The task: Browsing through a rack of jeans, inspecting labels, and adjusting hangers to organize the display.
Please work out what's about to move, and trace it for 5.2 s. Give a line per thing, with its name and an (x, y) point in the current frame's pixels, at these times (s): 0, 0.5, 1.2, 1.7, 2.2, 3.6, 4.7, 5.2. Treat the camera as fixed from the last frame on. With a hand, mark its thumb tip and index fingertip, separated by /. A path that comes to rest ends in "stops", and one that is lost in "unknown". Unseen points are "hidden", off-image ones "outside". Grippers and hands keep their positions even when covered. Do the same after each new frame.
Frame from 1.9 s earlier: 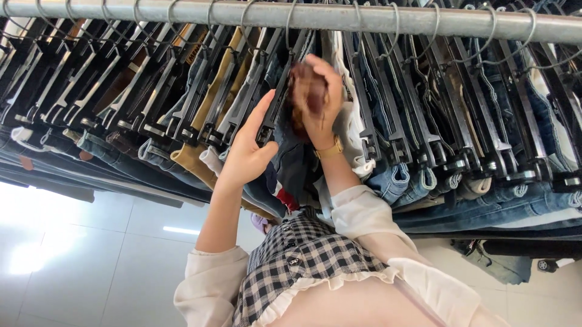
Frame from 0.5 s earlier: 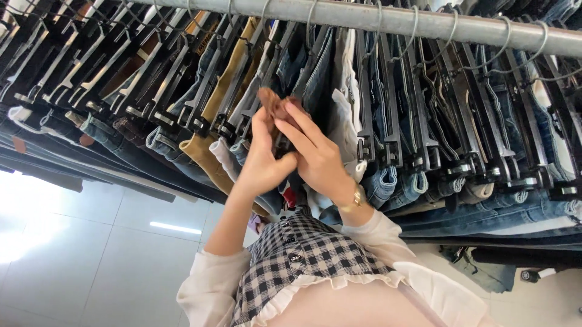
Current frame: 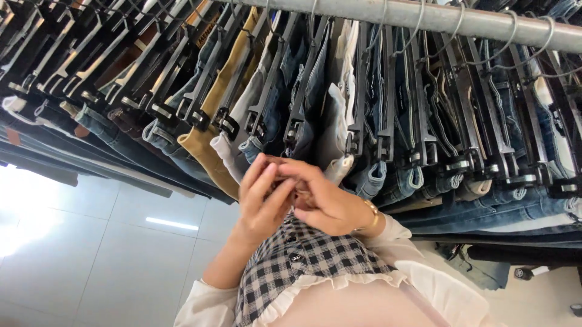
brown wiping cloth: (296, 189) (288, 191) (340, 112) (339, 114) (337, 114) (319, 72) (287, 163) (248, 91)
navy red-striped pants on black hanger: (307, 95) (309, 104) (321, 99) (321, 97) (318, 92) (312, 98) (324, 95) (324, 95)
left hand: (296, 188)/(294, 181) (279, 175)/(281, 167) (339, 130)/(340, 111) (333, 125)/(340, 109) (331, 118)/(339, 103) (312, 84)/(323, 65) (280, 166)/(271, 140) (250, 129)/(248, 89)
right hand: (302, 201)/(290, 163) (288, 154)/(302, 147) (358, 130)/(361, 110) (361, 125)/(360, 108) (361, 127)/(356, 108) (358, 132)/(358, 114) (295, 178)/(293, 169) (254, 116)/(236, 98)

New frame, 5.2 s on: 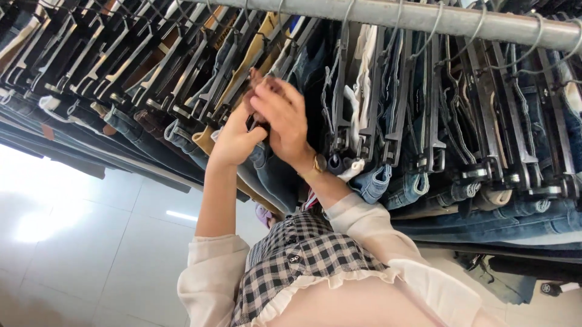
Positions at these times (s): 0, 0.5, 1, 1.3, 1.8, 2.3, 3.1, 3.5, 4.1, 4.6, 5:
brown wiping cloth: (262, 91) (269, 100) (284, 80) (289, 66) (287, 72) (305, 37) (303, 44) (299, 39) (294, 31) (287, 82) (282, 123)
blue jeans on black hanger: (284, 86) (278, 90) (276, 97) (276, 96) (274, 98) (280, 96) (280, 96) (281, 93) (277, 90) (276, 87) (284, 82)
left hand: (264, 128)/(263, 89) (259, 128)/(262, 80) (263, 123)/(266, 80) (259, 125)/(266, 82) (260, 127)/(269, 81) (261, 128)/(272, 82) (263, 128)/(274, 80) (262, 130)/(276, 83) (264, 126)/(272, 81) (260, 125)/(271, 80) (273, 137)/(259, 90)
right hand: (267, 115)/(250, 98) (267, 128)/(258, 118) (290, 96)/(268, 94) (297, 86)/(277, 80) (298, 88)/(279, 85) (315, 46)/(305, 28) (310, 65)/(303, 39) (316, 34)/(310, 16) (299, 54)/(297, 30) (304, 29)/outside (292, 129)/(277, 113)

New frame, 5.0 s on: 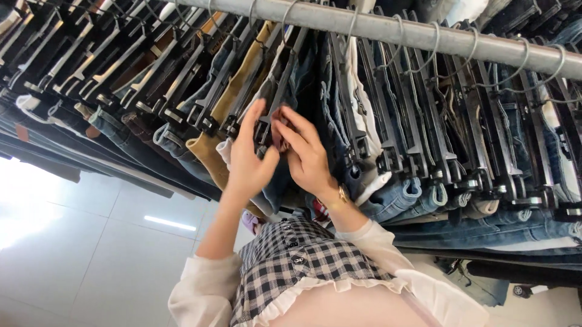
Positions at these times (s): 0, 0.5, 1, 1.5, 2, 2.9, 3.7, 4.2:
brown wiping cloth: (281, 132) (261, 177) (246, 174) (291, 119) (285, 89) (287, 90) hidden hidden
blue jeans on black hanger: (285, 91) (278, 101) (265, 92) (299, 98) (303, 110) (314, 117) (302, 118) (304, 117)
left hand: (271, 145)/(258, 98) (261, 182)/(265, 177) (246, 167)/(255, 162) (291, 134)/(291, 122) (290, 110)/(285, 90) (295, 97)/(290, 93) (301, 39)/(303, 26) (302, 40)/(303, 42)
right hand: (291, 138)/(276, 121) (278, 224)/(269, 170) (232, 135)/(248, 131) (293, 134)/(302, 121) (291, 134)/(297, 124) (301, 132)/(304, 121) (292, 128)/(300, 118) (293, 130)/(302, 119)

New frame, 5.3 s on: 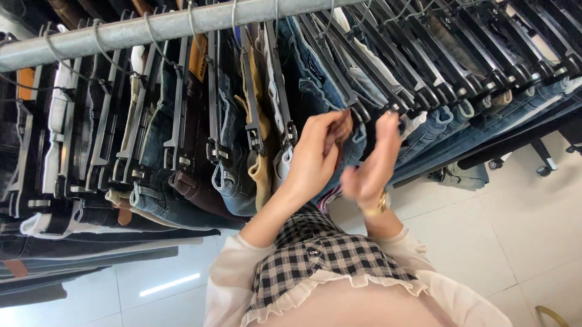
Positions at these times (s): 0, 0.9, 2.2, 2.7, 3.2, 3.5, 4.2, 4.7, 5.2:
brown wiping cloth: (342, 127) (273, 77) (281, 56) (283, 30) (282, 29) (273, 45) (271, 29) (291, 143) (284, 179)
left hand: (330, 143)/(339, 112) (285, 130)/(263, 91) (273, 132)/(271, 69) (275, 130)/(275, 67) (275, 130)/(275, 68) (279, 128)/(275, 70) (277, 128)/(274, 66) (313, 181)/(275, 167) (277, 189)/(279, 179)
right hand: (347, 166)/(391, 125) (288, 77)/(271, 68) (291, 55)/(283, 39) (295, 32)/(285, 13) (290, 40)/(286, 14) (286, 50)/(275, 36) (286, 42)/(273, 18) (312, 143)/(291, 132) (292, 155)/(285, 125)

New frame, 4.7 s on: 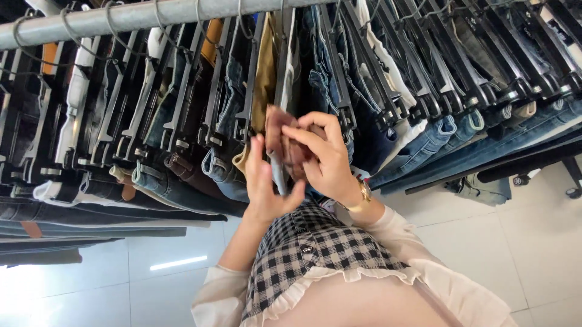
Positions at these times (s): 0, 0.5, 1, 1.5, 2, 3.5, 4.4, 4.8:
brown wiping cloth: (286, 141) (278, 175) (286, 122) (283, 64) (292, 74) (283, 49) (306, 73) (312, 90)
light grey pants on black hanger: (286, 86) (286, 86) (296, 95) (297, 103) (301, 104) (298, 99) (303, 104) (298, 93)
left hand: (307, 180)/(266, 163) (271, 185)/(273, 175) (278, 124)/(265, 103) (281, 65)/(281, 56) (297, 89)/(309, 84) (272, 39)/(283, 28) (298, 88)/(312, 82) (327, 107)/(334, 90)
right hand: (308, 142)/(287, 129) (283, 152)/(279, 122) (322, 111)/(321, 98) (316, 110)/(314, 105) (330, 104)/(326, 101) (329, 103)/(322, 105) (333, 104)/(324, 109) (349, 97)/(336, 97)

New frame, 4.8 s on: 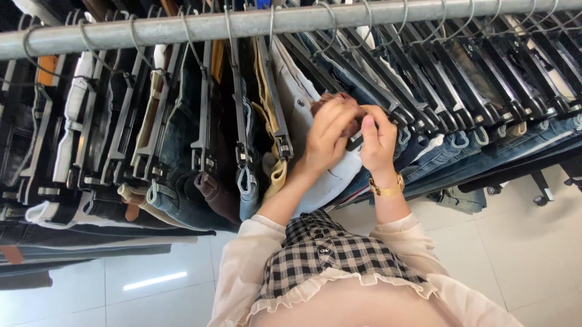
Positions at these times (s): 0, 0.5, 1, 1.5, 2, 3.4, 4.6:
brown wiping cloth: (335, 107) (305, 81) (328, 109) (298, 176) (277, 117) (273, 104) hidden
khaki pants on black hanger: (272, 114) (272, 114) (272, 114) (272, 114) (275, 106) (263, 125) (269, 120)
left hand: (348, 124)/(358, 107) (291, 28)/(283, 3) (317, 115)/(327, 97) (293, 187)/(295, 176) (290, 151)/(272, 111) (247, 147)/(249, 93) (258, 148)/(261, 98)
right hand: (371, 115)/(356, 114) (356, 120)/(343, 116) (352, 125)/(367, 100) (298, 184)/(298, 178) (287, 155)/(266, 132) (263, 111)/(261, 108) (291, 27)/(282, 29)

